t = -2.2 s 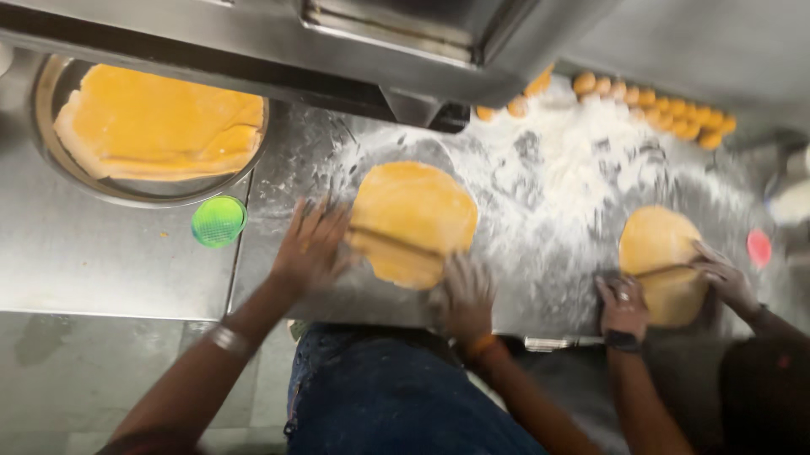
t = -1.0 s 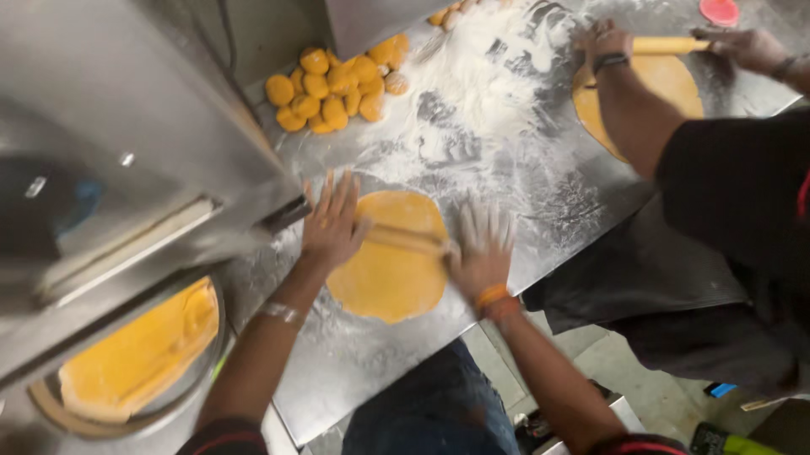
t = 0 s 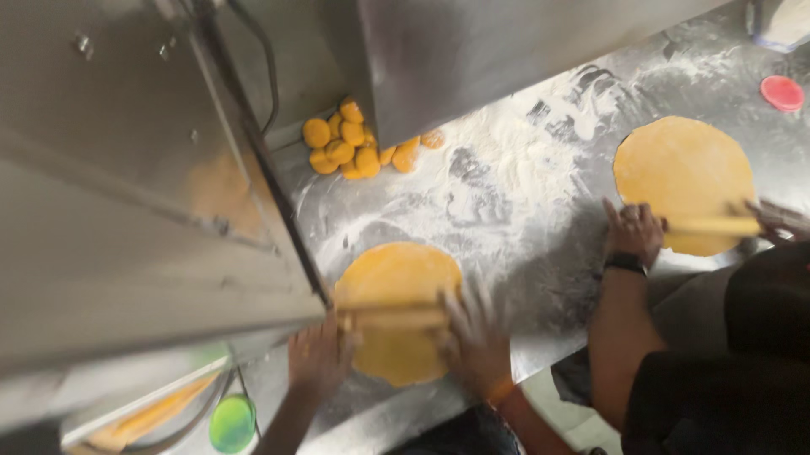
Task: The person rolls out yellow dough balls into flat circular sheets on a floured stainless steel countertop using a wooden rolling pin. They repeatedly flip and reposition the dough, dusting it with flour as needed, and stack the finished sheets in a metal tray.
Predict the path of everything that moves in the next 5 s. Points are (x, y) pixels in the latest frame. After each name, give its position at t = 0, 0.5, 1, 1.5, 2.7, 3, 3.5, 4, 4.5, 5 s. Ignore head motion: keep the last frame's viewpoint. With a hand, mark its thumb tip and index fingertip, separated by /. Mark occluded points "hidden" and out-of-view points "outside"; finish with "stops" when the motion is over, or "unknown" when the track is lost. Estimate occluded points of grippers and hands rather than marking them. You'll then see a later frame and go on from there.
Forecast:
yellow dough sheet: (400, 312) (400, 313) (392, 326) (390, 309) (387, 316) (400, 303) (399, 298) (404, 294) (385, 328) (342, 413)
wooden rolling pin: (395, 318) (403, 300) (420, 293) (396, 285) (262, 356) (233, 356) (216, 361) stops
left hand: (354, 339)/(331, 306) (369, 271)/(358, 230) (389, 255)/(392, 213) (354, 261)/(353, 226) (280, 402)/(263, 393) (272, 389)/(232, 390) (326, 422)/(303, 418) (338, 403)/(325, 394) (363, 333)/(356, 318) (346, 422)/(341, 369)
right hand: (440, 336)/(445, 289) (445, 344)/(451, 295) (447, 326)/(472, 285) (431, 312)/(447, 271) (426, 293)/(425, 271) (394, 258)/(387, 231) (384, 237)/(386, 228) (392, 249)/(393, 228) (379, 297)/(377, 280) outside

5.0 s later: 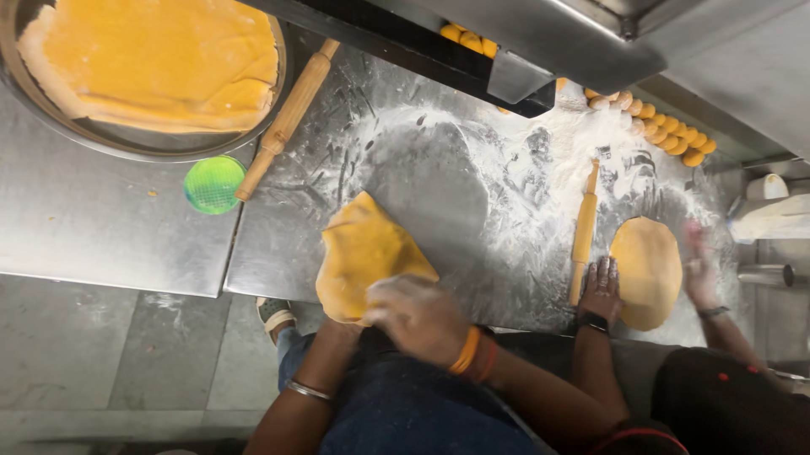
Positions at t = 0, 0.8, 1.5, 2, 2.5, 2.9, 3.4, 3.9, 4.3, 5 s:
yellow dough sheet: (368, 259) (365, 267) (515, 244) (342, 266) (288, 324) (270, 316) (278, 282) (266, 192) (431, 210) (433, 211)
left hand: (349, 276)/(360, 233) (358, 278)/(364, 218) (437, 218)/(457, 206) (379, 225)/(375, 213) (317, 274)/(325, 257) (310, 248)/(310, 248) (321, 240)/(321, 229) (333, 198)/(316, 163) (427, 216)/(421, 178) (404, 274)/(405, 261)
right hand: (372, 312)/(374, 296) (460, 239)/(436, 223) (600, 282)/(606, 256) (573, 267)/(573, 249) (361, 221)/(363, 202) (403, 167)/(400, 158) (473, 233)/(491, 204) (534, 302)/(529, 275) (524, 301)/(513, 281) (440, 276)/(439, 258)

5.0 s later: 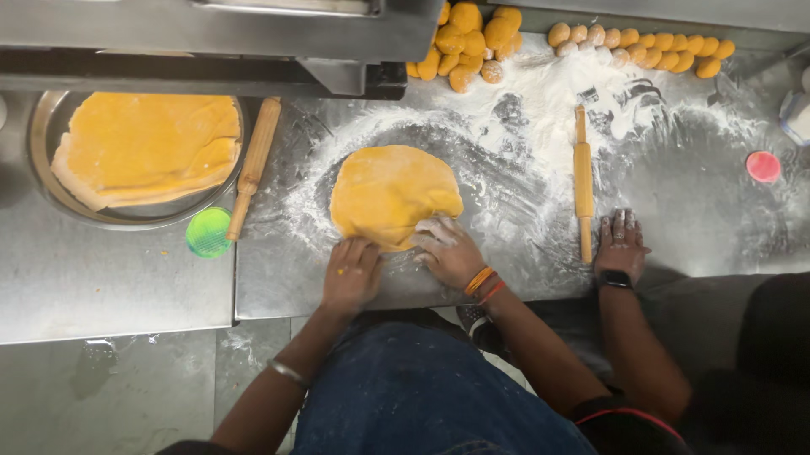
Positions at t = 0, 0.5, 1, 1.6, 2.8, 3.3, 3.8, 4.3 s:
yellow dough sheet: (396, 197) (393, 193) (391, 203) (390, 205) (403, 207) (398, 210) (384, 211) (376, 210)
wooden rolling pin: (256, 161) (256, 161) (256, 161) (256, 161) (256, 161) (256, 161) (253, 148) (261, 145)
left hand: (380, 262)/(377, 249) (370, 246)/(374, 234) (351, 253)/(364, 241) (390, 241)/(370, 200) (396, 216)/(370, 178) (387, 218)/(367, 183) (268, 199)/(242, 176) (270, 210)/(244, 177)
right hand: (419, 258)/(415, 241) (411, 240)/(407, 227) (419, 268)/(408, 258) (410, 229)/(425, 194) (442, 209)/(459, 176) (402, 216)/(418, 178) (354, 209)/(357, 167) (422, 222)/(425, 197)

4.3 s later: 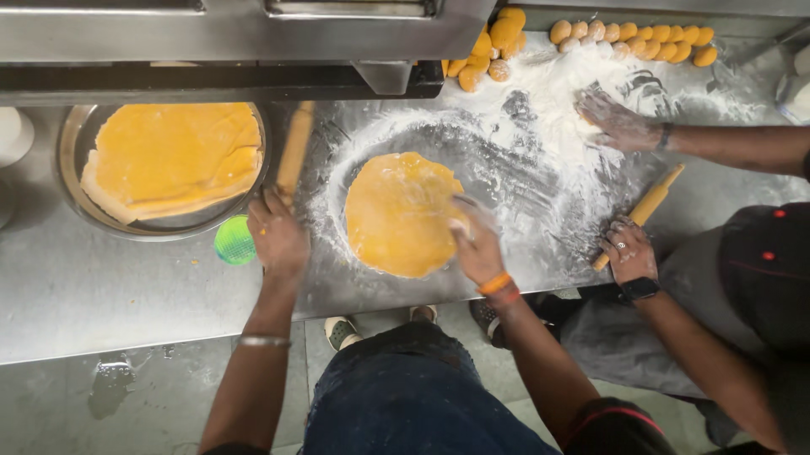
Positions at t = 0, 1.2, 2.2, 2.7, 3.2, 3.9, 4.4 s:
yellow dough sheet: (405, 215) (414, 214) (396, 226) (402, 217) (405, 225) (421, 215) (428, 211)
wooden rolling pin: (292, 158) (425, 210) (380, 207) (373, 199) (372, 199) (423, 222) (430, 222)
left hand: (294, 223)/(268, 191) (394, 207)/(377, 168) (339, 203)/(292, 186) (334, 212)/(281, 206) (328, 205)/(280, 193) (383, 214)/(381, 177) (400, 191)/(401, 155)
right hand: (452, 224)/(453, 200) (474, 213)/(477, 180) (415, 180)/(405, 151) (393, 166)/(380, 143) (400, 166)/(384, 141) (461, 257)/(472, 221) (459, 250)/(481, 219)

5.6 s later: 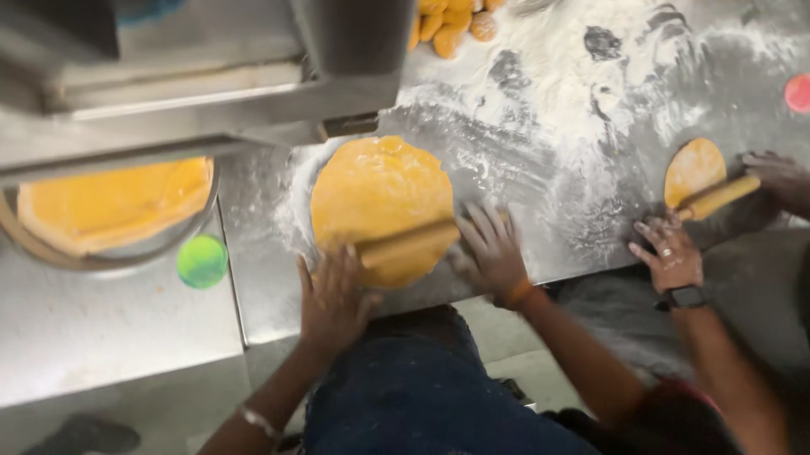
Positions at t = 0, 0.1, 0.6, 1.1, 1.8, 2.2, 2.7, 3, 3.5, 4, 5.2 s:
yellow dough sheet: (382, 211) (381, 216) (380, 228) (384, 223) (386, 215) (382, 228) (386, 233) (401, 224) (404, 234) (410, 250) (396, 221)
wooden rolling pin: (405, 243) (409, 258) (410, 262) (437, 252) (382, 195) (398, 229) (412, 260) (387, 198) (359, 206) (370, 220) (389, 226)
left hand: (379, 291)/(350, 245) (385, 317)/(353, 267) (392, 320)/(353, 277) (433, 325)/(392, 282) (359, 233)/(304, 207) (380, 277)/(333, 238) (376, 315)/(353, 271) (340, 207)/(284, 191) (322, 241)/(262, 244) (328, 254)/(269, 242) (345, 206)/(340, 159)
right hand: (453, 247)/(454, 209) (458, 261)/(459, 221) (459, 258)/(455, 217) (480, 238)/(473, 200) (421, 163)/(403, 125) (459, 231)/(448, 195) (463, 281)/(465, 238) (419, 167)/(409, 130) (363, 158)/(337, 128) (394, 181)/(368, 154) (419, 251)/(444, 212)

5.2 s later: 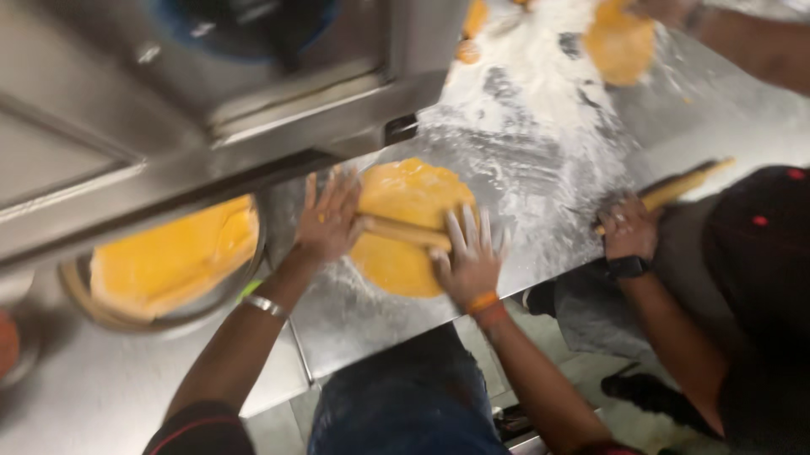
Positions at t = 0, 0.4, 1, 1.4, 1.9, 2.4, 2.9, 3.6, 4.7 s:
yellow dough sheet: (410, 227) (408, 228) (411, 232) (410, 234) (419, 232) (405, 238) (410, 246) stops
wooden rolling pin: (404, 233) (390, 251) (399, 229) (399, 206) (397, 219) (353, 258) (397, 273) (413, 257) (390, 285)
left hand: (364, 222)/(356, 182) (337, 240)/(331, 199) (343, 239)/(330, 211) (344, 227)/(329, 204) (341, 193)/(335, 165) (304, 237)/(312, 207) (353, 253)/(356, 233) (364, 266)/(365, 222) (349, 299)/(350, 251)
right hand: (433, 250)/(450, 212) (410, 287)/(420, 248) (424, 246)/(436, 204) (426, 232)/(440, 194) (405, 267)/(436, 228) (379, 318)/(395, 280) (427, 331)/(445, 302) (438, 293)/(467, 257) (420, 342)/(448, 305)

